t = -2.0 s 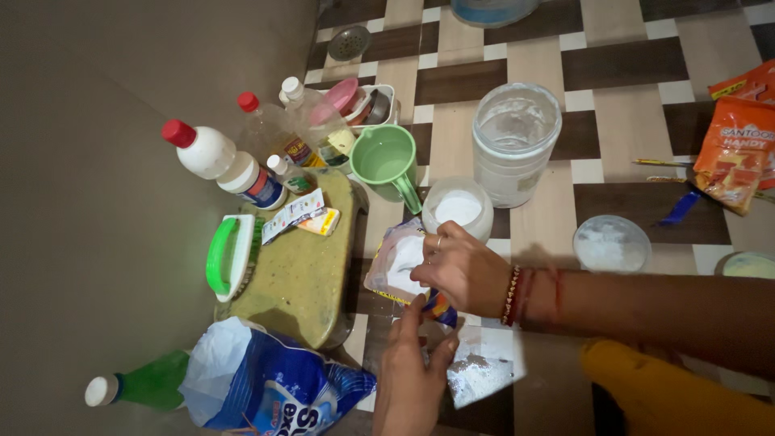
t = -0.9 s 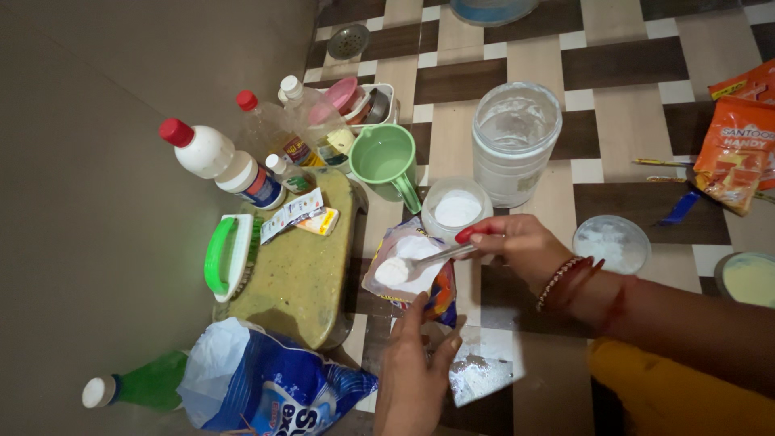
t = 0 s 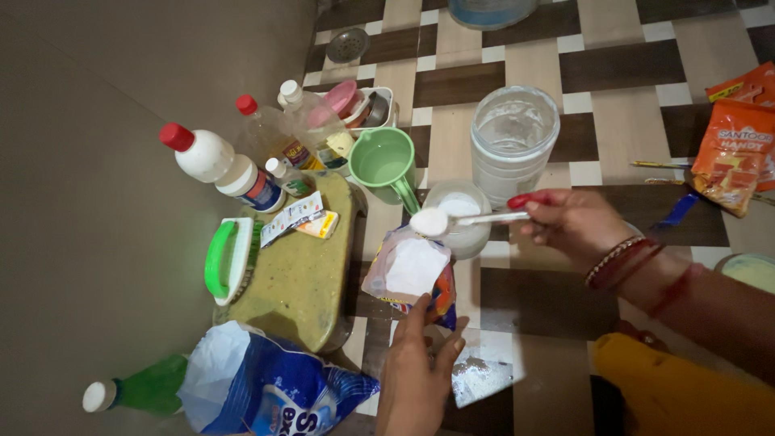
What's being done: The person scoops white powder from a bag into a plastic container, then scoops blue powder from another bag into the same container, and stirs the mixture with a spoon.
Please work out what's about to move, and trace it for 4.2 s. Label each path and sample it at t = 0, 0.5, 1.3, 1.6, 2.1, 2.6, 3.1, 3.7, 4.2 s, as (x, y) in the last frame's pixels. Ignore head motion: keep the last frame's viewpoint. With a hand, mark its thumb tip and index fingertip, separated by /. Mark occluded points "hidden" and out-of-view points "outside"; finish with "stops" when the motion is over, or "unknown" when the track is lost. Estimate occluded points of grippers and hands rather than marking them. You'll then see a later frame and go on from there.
metal spoon: (472, 219) (494, 196) (462, 199) (443, 247) hidden hidden hidden (418, 262) (436, 263)
left hand: (460, 343)/(422, 292) (459, 342)/(421, 291) (458, 346)/(420, 292) (456, 348)/(421, 292) (454, 351)/(419, 293) stops
right hand: (528, 204)/(515, 205) (551, 195)/(536, 185) (523, 202)/(511, 192) (473, 242)/(466, 234) (446, 254)/(424, 243) (437, 261)/(418, 253) (434, 259)/(416, 247) (433, 270)/(415, 262) (456, 242)/(446, 244)

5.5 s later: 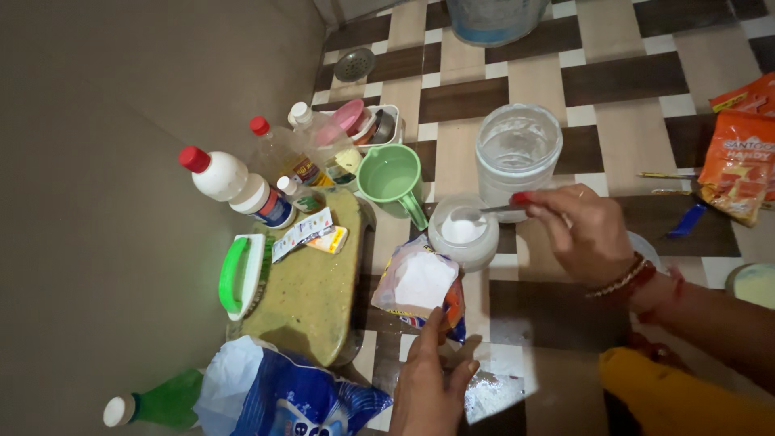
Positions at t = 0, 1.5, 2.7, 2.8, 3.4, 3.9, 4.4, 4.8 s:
metal spoon: (490, 210) (456, 257) (456, 257) (456, 257) (456, 257) (444, 272) (452, 245) (322, 196)
tall clear plastic container: (517, 160) (518, 147) (436, 212) (402, 286) (393, 328) (373, 343) stops
blue detergent powder bag: (281, 394) (281, 394) (281, 394) (281, 394) (281, 394) (260, 420) outside (252, 434)
left hand: (472, 364)/(432, 307) (454, 349)/(430, 318) (333, 370)/(321, 360) (288, 391)/(279, 380) (263, 421)/(239, 408) (251, 431)/(206, 431) (207, 418)/(179, 415) (207, 352)/(196, 341)
right hand: (538, 209)/(529, 198) (505, 181)/(559, 83) (476, 269)/(499, 113) (429, 353)/(422, 206) (405, 390)/(383, 295) (452, 256)/(445, 235) (482, 227)/(478, 212) (357, 138)/(353, 113)

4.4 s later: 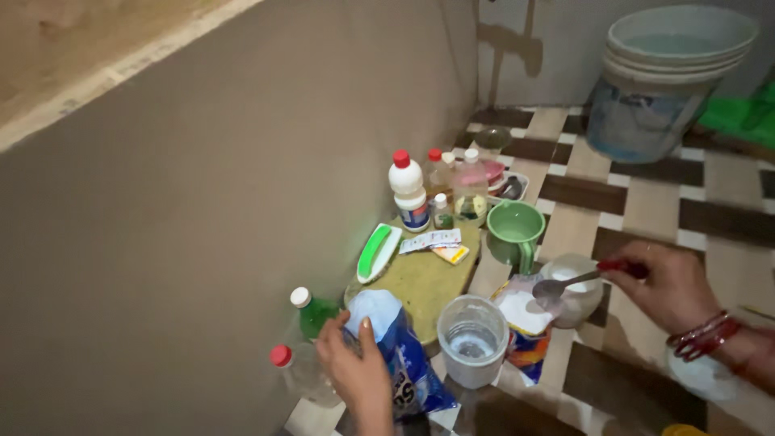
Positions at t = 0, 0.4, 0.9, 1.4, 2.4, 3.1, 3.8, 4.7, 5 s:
metal spoon: (576, 280) (538, 198) (399, 301) (403, 355) (417, 401) (434, 361) (519, 330) (413, 372) (414, 383)
blue detergent powder bag: (396, 354) (384, 351) (386, 342) (392, 351) (428, 398) (387, 367) (399, 360) (390, 370) (389, 372)
left hand: (365, 323)/(343, 314) (376, 280)/(367, 271) (356, 320)/(334, 342) (364, 370)/(362, 374) (402, 411)/(392, 406) (350, 370)/(356, 368) (363, 349)/(370, 349) (360, 378)/(373, 383) (361, 376)/(375, 382)
right hand: (610, 273)/(608, 262) (583, 171)/(581, 157) (426, 296)/(424, 286) (428, 358)/(436, 347) (432, 410)/(445, 408) (494, 355)/(492, 363) (548, 341)/(556, 346) (414, 386)/(424, 382) (418, 384)/(431, 386)

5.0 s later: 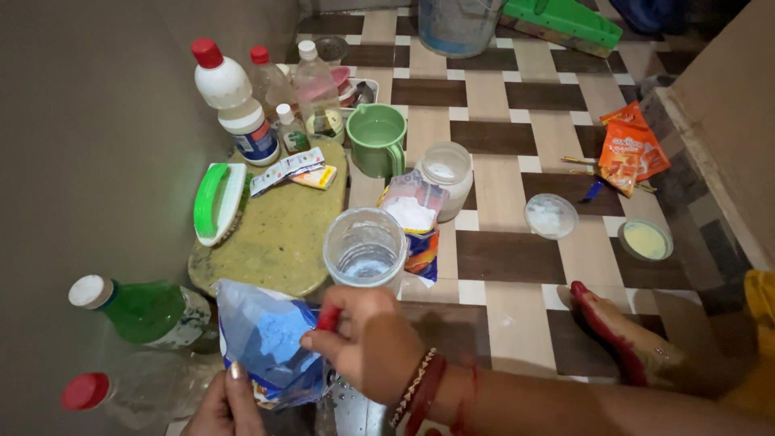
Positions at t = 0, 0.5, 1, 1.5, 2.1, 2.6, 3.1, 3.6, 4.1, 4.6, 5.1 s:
metal spoon: (303, 348) (322, 321) (379, 244) (377, 262) (383, 269) (388, 263) (424, 210) (278, 237) (294, 263) (279, 278) hidden
blue detergent powder bag: (272, 345) (283, 345) (286, 341) (287, 338) (287, 339) (301, 313) (302, 322) (342, 378) (274, 320) (266, 317) (267, 316)
left hand: (234, 368)/(257, 365) (229, 369)/(250, 361) (230, 366)/(250, 355) (238, 367)/(255, 364) (215, 366)/(223, 357) (235, 299)/(255, 311) (266, 350)/(252, 327) (276, 362)/(227, 329) (323, 361)/(260, 312) (331, 346)/(289, 336) (252, 324)/(227, 331)
right hand: (309, 346)/(326, 340) (354, 282)/(370, 287) (442, 210)/(450, 216) (391, 253)/(404, 258) (399, 258)/(414, 265) (409, 251)/(423, 257) (463, 181)/(477, 190) (261, 189)/(276, 185) (288, 245)/(305, 236) (282, 270)/(300, 259) (270, 287)/(284, 280)

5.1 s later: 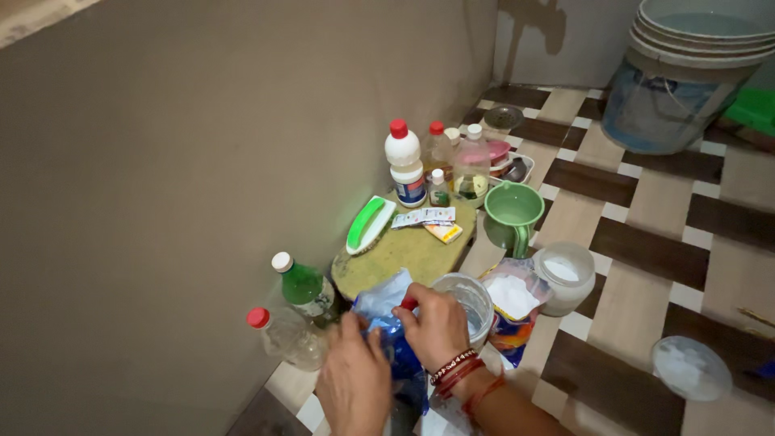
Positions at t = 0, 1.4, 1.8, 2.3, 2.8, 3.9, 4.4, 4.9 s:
metal spoon: hidden (391, 328) (407, 313) (427, 297) (482, 266) (390, 318) (392, 326) (413, 310)
blue detergent powder bag: (387, 329) (388, 344) (388, 345) (390, 345) (393, 346) (394, 351) (394, 347) (397, 342)
left hand: (377, 330)/(361, 326) (390, 379)/(350, 320) (391, 382)/(350, 320) (392, 380)/(352, 320) (391, 378)/(353, 318) (392, 373)/(356, 312) stops
right hand: (397, 310)/(408, 310) (405, 313)/(416, 311) (434, 284)/(439, 285) (467, 261)/(471, 272) (516, 233)/(524, 236) (387, 302)/(397, 295) (392, 311)/(401, 303) (426, 279)/(434, 283)

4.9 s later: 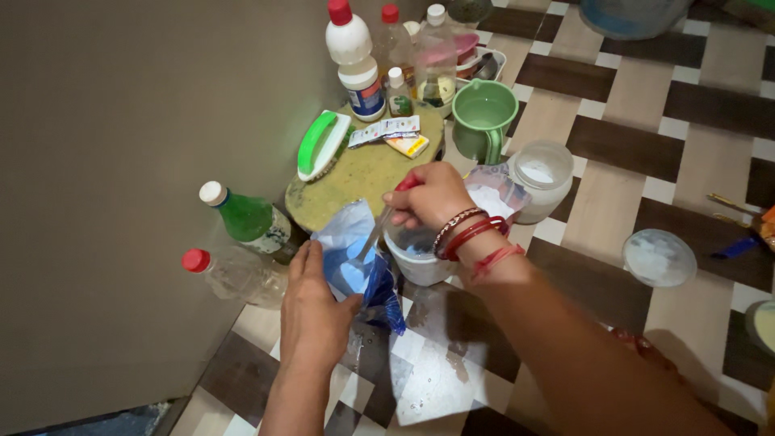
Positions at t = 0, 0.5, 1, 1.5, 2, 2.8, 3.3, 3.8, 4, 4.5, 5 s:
metal spoon: (375, 231) (396, 203) (434, 178) (354, 201) (362, 208) (371, 216) (416, 162) (423, 178) (425, 163) (346, 214) hidden
right hand: (387, 195)/(397, 199) (432, 158)/(434, 164) (447, 149)/(456, 143) (366, 171)/(373, 161) (339, 240)/(343, 231) (383, 175)/(390, 185) (450, 114)/(449, 128) (433, 150)/(431, 140) (430, 126)/(431, 116) (349, 191)/(352, 183) (346, 239)/(347, 231)

